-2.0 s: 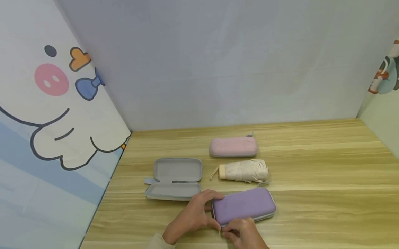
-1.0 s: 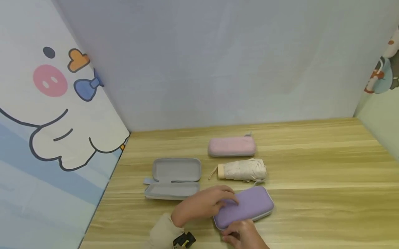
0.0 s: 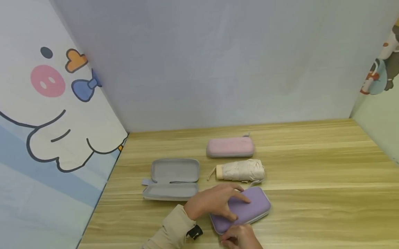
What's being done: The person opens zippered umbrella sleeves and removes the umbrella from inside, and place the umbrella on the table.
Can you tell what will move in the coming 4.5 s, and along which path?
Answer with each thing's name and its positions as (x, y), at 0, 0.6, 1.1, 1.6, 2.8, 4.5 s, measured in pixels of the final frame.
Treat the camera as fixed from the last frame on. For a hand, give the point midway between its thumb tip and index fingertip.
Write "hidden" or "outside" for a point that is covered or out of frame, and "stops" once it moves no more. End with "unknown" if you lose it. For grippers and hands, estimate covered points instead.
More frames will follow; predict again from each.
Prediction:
purple zippered umbrella case: (241, 210) (240, 213) (239, 214) (238, 215) (236, 217) (236, 221)
left hand: (238, 205) (241, 208) (243, 208) (242, 198) (241, 200) (223, 198)
right hand: (218, 233) (217, 237) (216, 239) (218, 242) unknown

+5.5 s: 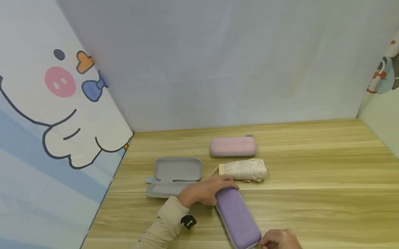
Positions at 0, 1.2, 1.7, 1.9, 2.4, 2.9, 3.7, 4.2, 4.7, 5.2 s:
purple zippered umbrella case: (238, 218) (240, 201) (240, 195) (241, 193) stops
right hand: (254, 239) (265, 199) (264, 189) (264, 186) (265, 187) (267, 191) (267, 197) (267, 201) (265, 203) (261, 205)

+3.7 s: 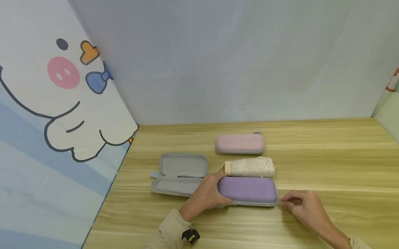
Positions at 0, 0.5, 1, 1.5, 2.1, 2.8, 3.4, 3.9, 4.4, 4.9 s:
right hand: (274, 198) (274, 201) (271, 204) (268, 206) (264, 207) (255, 207) (248, 206) (242, 206) (235, 206) (235, 207)

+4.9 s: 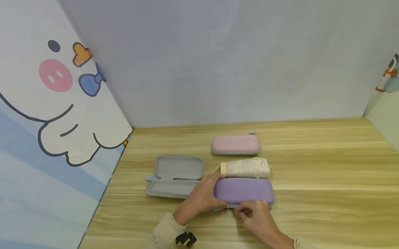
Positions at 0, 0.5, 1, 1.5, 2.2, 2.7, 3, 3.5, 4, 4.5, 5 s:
purple zippered umbrella case: (243, 193) (244, 196) (245, 198) (247, 206) (246, 212) stops
folded lavender umbrella: hidden hidden (244, 190) (244, 190) (244, 195) (244, 195) (244, 196) (245, 194) (254, 190) (267, 185) (283, 186)
left hand: (222, 186) (220, 176) (219, 188) (217, 198) (220, 203) (219, 204) (219, 204) (217, 201) stops
right hand: (231, 208) (243, 200) (267, 179) (257, 185) (256, 191) (254, 191) (252, 196) (253, 192) (265, 188) (280, 183) (295, 185)

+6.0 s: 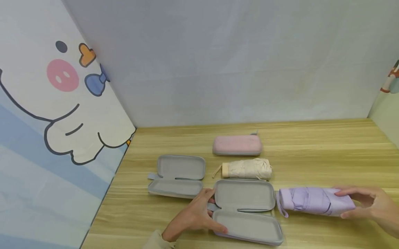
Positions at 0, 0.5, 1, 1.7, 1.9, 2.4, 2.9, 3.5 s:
folded lavender umbrella: (317, 201) (321, 208) (318, 210) stops
left hand: (217, 200) (218, 200) (218, 195) (216, 164) (214, 156) (214, 142) (216, 137) (220, 140)
right hand: (328, 198) (331, 203) (328, 206) (320, 170) (316, 158) (296, 140) (279, 127) (264, 126)

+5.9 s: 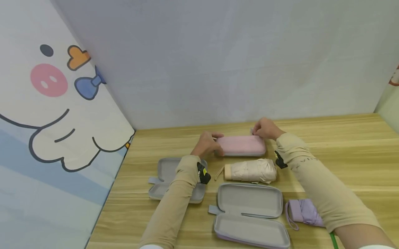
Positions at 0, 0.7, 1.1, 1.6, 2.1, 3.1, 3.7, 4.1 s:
right hand: (249, 133) (247, 133) (251, 135) (253, 136) (255, 133) stops

